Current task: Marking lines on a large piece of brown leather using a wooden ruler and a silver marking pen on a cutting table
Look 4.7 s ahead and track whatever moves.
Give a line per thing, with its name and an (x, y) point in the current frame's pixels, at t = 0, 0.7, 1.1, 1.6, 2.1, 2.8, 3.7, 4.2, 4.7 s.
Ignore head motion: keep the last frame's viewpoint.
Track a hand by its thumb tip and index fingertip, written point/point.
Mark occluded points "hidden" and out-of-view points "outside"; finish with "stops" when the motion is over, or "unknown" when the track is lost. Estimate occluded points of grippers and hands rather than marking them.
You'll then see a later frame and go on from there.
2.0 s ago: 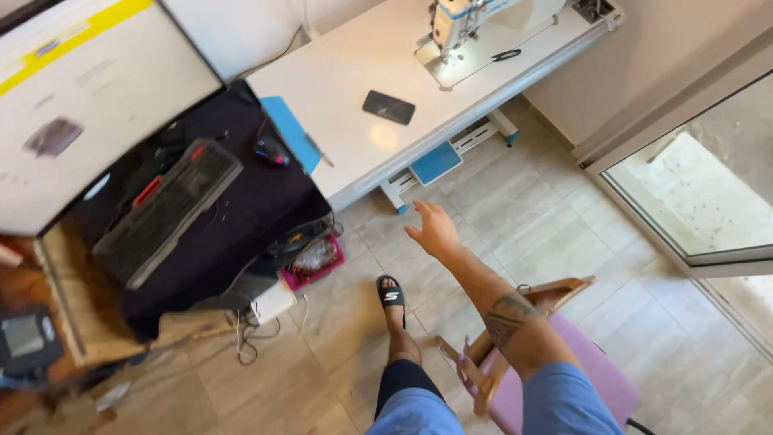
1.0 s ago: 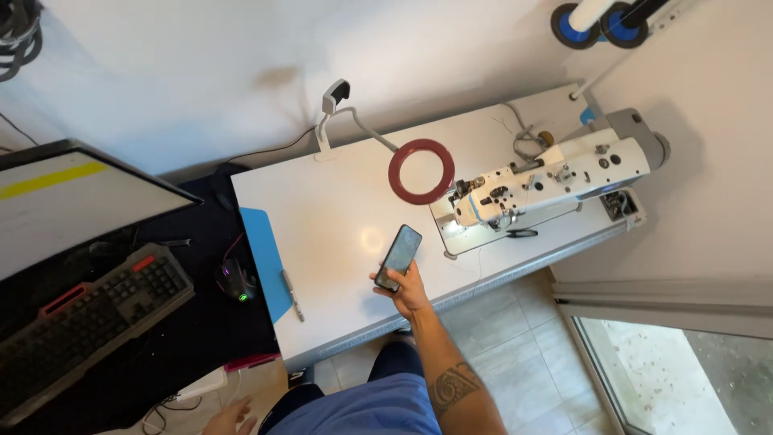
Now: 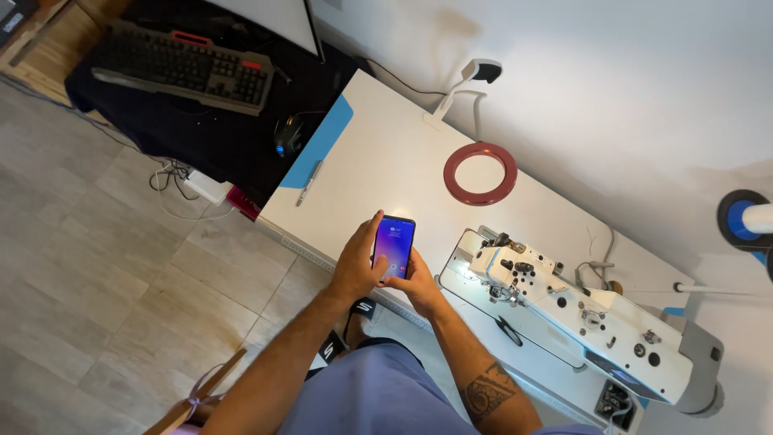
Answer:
black smartphone: (393, 249) (413, 227) (392, 209) (366, 221) (331, 235) (341, 209) (380, 177) hidden hidden
left hand: (382, 255)/(382, 209) (344, 290)/(341, 300) (306, 379)/(308, 378) (298, 396)/(305, 397) (288, 416)/(294, 412) (287, 411)/(293, 408) (324, 431)/(320, 430) outside outside
right hand: (378, 278)/(387, 243) (408, 227)/(397, 220) (394, 224)/(375, 212) (381, 239)/(362, 217) (353, 243)/(341, 221) (364, 209)/(347, 198) (400, 171)/(382, 169) unknown

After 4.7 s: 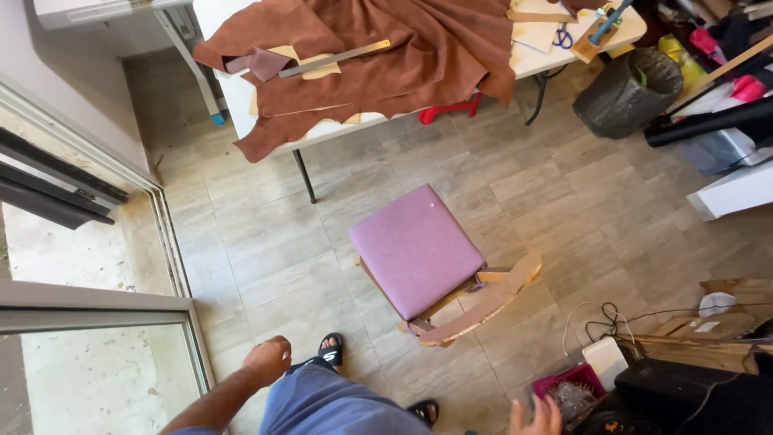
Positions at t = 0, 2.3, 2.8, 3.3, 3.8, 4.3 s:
right hand: (503, 388)/(518, 383) (474, 134)/(476, 136) (573, 74)/(569, 74) (742, 19)/(731, 25) outside outside

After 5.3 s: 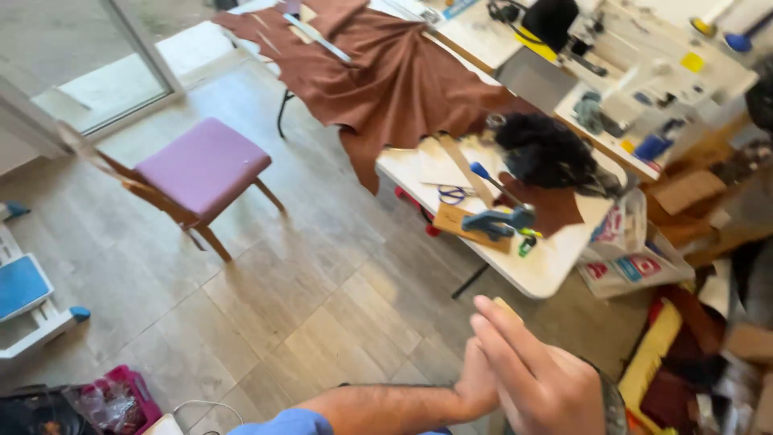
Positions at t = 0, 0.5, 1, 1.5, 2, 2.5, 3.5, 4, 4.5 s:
long wooden ruler: (504, 311) (355, 231) (328, 164) (343, 132) (332, 150) (322, 157) (322, 157) (322, 149) (328, 144)
left hand: (501, 350)/(489, 323) (265, 139)/(267, 132) (246, 41)/(258, 47) (262, 27)/(252, 20) (254, 15)/outside (251, 15)/outside (252, 16)/(250, 0) (255, 27)/(249, 13) (287, 56)/(279, 42)
right hand: (495, 348)/(477, 319) (393, 278)/(402, 248) (370, 187)/(379, 180) (348, 104)/(356, 97) (337, 96)/(344, 89) (334, 95)/(342, 88) (334, 99)/(346, 88) (335, 93)/(342, 85) (337, 91)/(342, 79)

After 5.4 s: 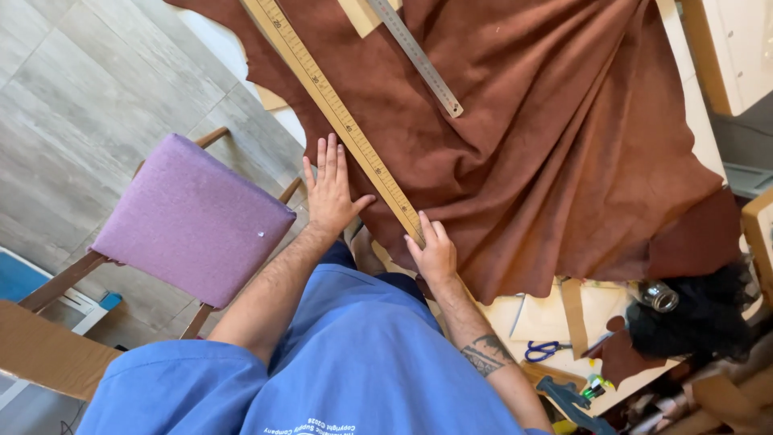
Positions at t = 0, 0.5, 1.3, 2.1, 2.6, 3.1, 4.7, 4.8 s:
long wooden ruler: (356, 139) (357, 144) (357, 145) (360, 145) (350, 128) (329, 118) (437, 83) (439, 83)
left hand: (374, 201)/(341, 146) (373, 204)/(342, 148) (372, 206)/(341, 150) (382, 214)/(350, 160) (380, 213)/(348, 159) (338, 183)/(307, 144) unknown
right hand: (407, 237)/(420, 212) (405, 236)/(418, 210) (404, 236)/(418, 211) (405, 235)/(417, 210) (403, 236)/(417, 210) (392, 248)/(408, 223) (428, 242)/(448, 236) (428, 243)/(449, 237)

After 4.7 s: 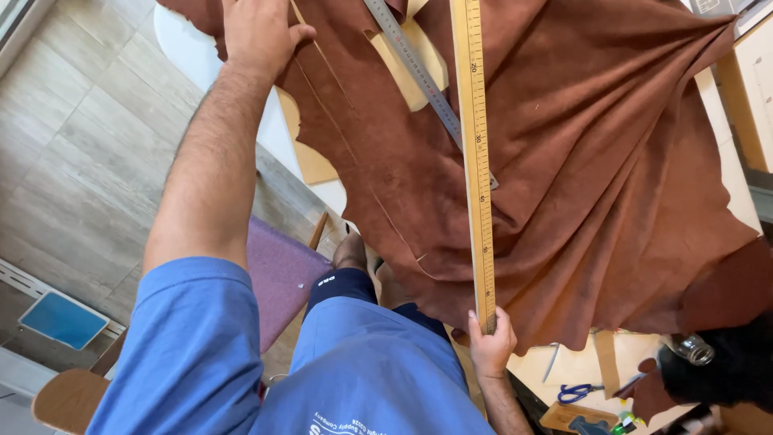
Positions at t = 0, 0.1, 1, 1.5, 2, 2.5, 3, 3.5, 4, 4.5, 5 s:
long wooden ruler: (476, 151) (478, 152) (476, 183) (528, 175) (597, 189) stops
steel ruler: (428, 85) (428, 85) (428, 85) (428, 85) (428, 85) (428, 85) (428, 85) (428, 85) (428, 85) (428, 85) (411, 76)
right hand: (474, 313)/(494, 306) (475, 314)/(494, 308) (474, 326)/(494, 320) (490, 326)/(514, 328) (542, 313)/(559, 323) (490, 294)/(501, 284) (334, 279)/(325, 245) (320, 227)/(326, 178) (325, 248)/(340, 202) (389, 256)/(408, 230) (463, 178)/(489, 157)

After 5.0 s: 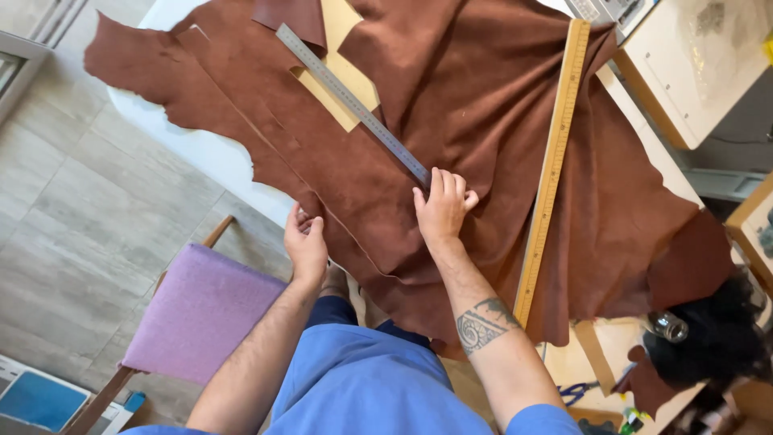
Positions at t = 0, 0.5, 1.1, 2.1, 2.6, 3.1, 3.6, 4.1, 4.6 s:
long wooden ruler: (547, 187) (547, 187) (547, 187) (547, 187) (547, 187) (547, 187) (547, 187) (547, 187) (508, 203)
steel ruler: (356, 108) (377, 94) (522, 43) (497, 59) stops
large brown leather hide: (465, 163) (482, 158) (471, 159) (464, 139) (458, 127) (455, 128) (453, 143) (432, 149) (432, 149)
left hand: (316, 221)/(295, 204) (311, 220)/(298, 204) (334, 167)/(294, 136) (274, 45)/(232, 2) outside outside (226, 41)/outside unknown
right hand: (416, 191)/(434, 168) (453, 152)/(456, 144) (530, 127)/(534, 119) (317, 201)/(332, 154) (308, 189)/(325, 142) (304, 199)/(324, 158) (320, 224)/(336, 180) (467, 276)/(496, 271) (499, 304)/(514, 310)

